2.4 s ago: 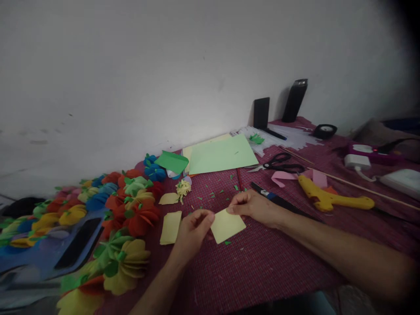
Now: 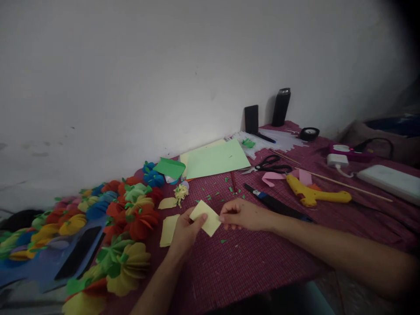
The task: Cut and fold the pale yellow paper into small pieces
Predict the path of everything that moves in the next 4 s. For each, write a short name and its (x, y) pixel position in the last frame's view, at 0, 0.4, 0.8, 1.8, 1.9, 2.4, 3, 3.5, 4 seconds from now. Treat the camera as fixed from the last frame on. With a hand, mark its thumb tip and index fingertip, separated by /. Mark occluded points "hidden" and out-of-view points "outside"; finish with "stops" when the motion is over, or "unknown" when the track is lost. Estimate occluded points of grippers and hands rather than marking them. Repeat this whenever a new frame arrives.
small pale yellow paper square: (206, 218) (208, 214) (205, 216) (181, 228) (173, 216) (170, 230) stops
left hand: (208, 214)/(208, 211) (216, 220)/(215, 214) (216, 225)/(217, 225) (185, 251)/(188, 252) (172, 256)/(174, 251) (181, 252)/(175, 232) (190, 258)/(179, 235) (183, 237)/(171, 223) (181, 238)/(175, 225)
right hand: (220, 218)/(223, 223) (215, 211)/(218, 217) (214, 217)/(219, 223) (189, 213)/(192, 219) (183, 209)/(184, 213) (175, 219)/(178, 217) (176, 249)/(173, 227) (185, 229)/(179, 228) unknown

